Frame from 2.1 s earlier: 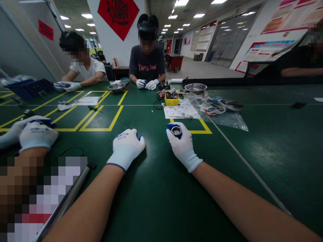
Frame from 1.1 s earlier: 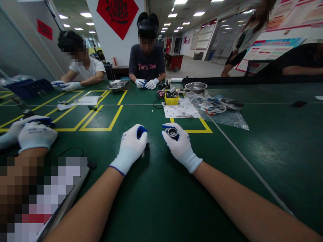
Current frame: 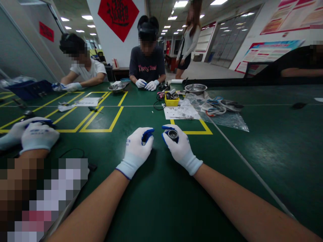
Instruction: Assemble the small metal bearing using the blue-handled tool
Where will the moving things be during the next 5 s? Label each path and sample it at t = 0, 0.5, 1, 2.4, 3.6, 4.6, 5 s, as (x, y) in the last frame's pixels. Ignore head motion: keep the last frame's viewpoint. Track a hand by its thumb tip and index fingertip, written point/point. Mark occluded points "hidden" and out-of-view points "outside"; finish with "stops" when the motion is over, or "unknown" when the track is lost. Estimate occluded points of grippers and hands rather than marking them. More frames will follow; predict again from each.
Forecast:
left hand: (151, 136)/(153, 130) (151, 135)/(153, 130) (155, 140)/(158, 136) (159, 146)/(162, 140) (157, 142)/(161, 139) (156, 140)/(159, 135) (156, 140)/(159, 134)

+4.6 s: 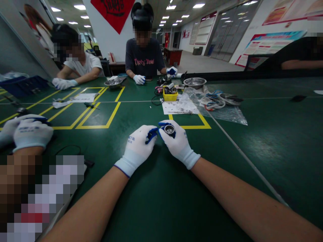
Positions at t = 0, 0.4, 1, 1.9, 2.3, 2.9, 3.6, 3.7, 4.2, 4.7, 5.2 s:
black cylindrical bearing part with metal ring: (170, 130) (169, 130) (169, 129) (166, 134) stops
right hand: (160, 130)/(159, 126) (159, 130)/(159, 126) (159, 130)/(158, 126) (157, 135)/(154, 130) stops

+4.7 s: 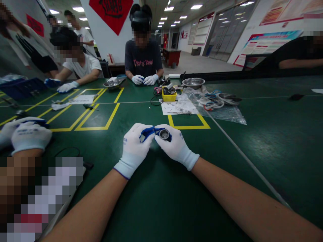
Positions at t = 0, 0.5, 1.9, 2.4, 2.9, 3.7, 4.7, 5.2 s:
left hand: (152, 132)/(153, 129) (152, 134)/(154, 129) (151, 133)/(152, 129) (150, 132)/(151, 130) (150, 133)/(152, 130) (154, 133)/(155, 131) (162, 143)/(165, 143) (162, 143)/(164, 143)
right hand: (156, 136)/(153, 132) (156, 136)/(153, 133) (156, 136)/(154, 134) (156, 137)/(152, 133) (156, 137)/(152, 133) (157, 136)/(153, 130) (154, 145)/(147, 140) (153, 144)/(147, 139)

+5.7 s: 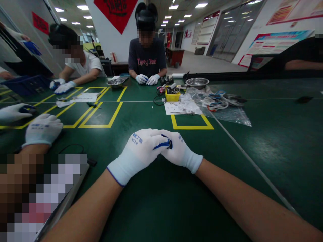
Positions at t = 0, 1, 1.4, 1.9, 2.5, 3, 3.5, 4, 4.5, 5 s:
black cylindrical bearing part with metal ring: (169, 142) (169, 141) (167, 138) (168, 137) (168, 138) (169, 135) (169, 135) (168, 136) (168, 137) (169, 139)
left hand: (164, 144)/(168, 144) (164, 141)/(163, 136) (143, 130)/(147, 125) (143, 137)/(141, 134) (143, 131)/(143, 130) (157, 133)/(156, 127) (157, 132)/(156, 127) (155, 133)/(159, 128) (154, 132)/(156, 129) (166, 141)/(168, 140)
right hand: (156, 146)/(150, 142) (158, 144)/(150, 132) (160, 141)/(157, 135) (160, 139)/(157, 134) (159, 139)/(155, 134) (160, 137)/(157, 134) (160, 137)/(157, 133) (159, 138)/(155, 132) (159, 139)/(155, 133) (157, 143)/(155, 141)

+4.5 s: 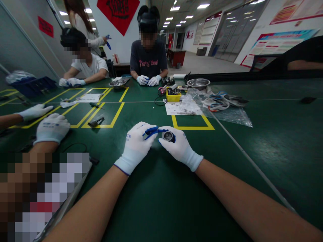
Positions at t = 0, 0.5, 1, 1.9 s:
left hand: (154, 132)/(157, 129) (167, 141)/(169, 140) (164, 143)/(166, 144) (163, 141)/(160, 132)
right hand: (160, 139)/(156, 133) (158, 143)/(156, 141) stops

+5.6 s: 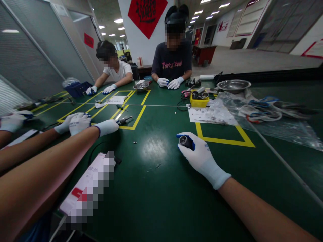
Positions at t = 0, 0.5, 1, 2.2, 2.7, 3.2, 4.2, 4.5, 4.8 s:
black cylindrical bearing part with metal ring: (186, 142) (185, 142) (183, 143) (192, 143) (192, 141) (189, 138) (184, 138) (185, 136) (187, 135)
dark metal plier-like piece: (125, 121) (125, 121) (125, 121) (125, 121) (125, 121) (122, 110) hidden hidden hidden
left hand: (124, 126)/(122, 124) (125, 140)/(128, 138) (159, 144)/(156, 131) (114, 108)/(111, 103) unknown
right hand: (179, 143)/(176, 138) (179, 143)/(176, 137) (174, 144)/(175, 127) (182, 137)/(182, 133) (184, 136)/(182, 135) (182, 136)/(180, 133) (177, 139)/(175, 133) (179, 136)/(178, 133) (180, 136)/(180, 132)

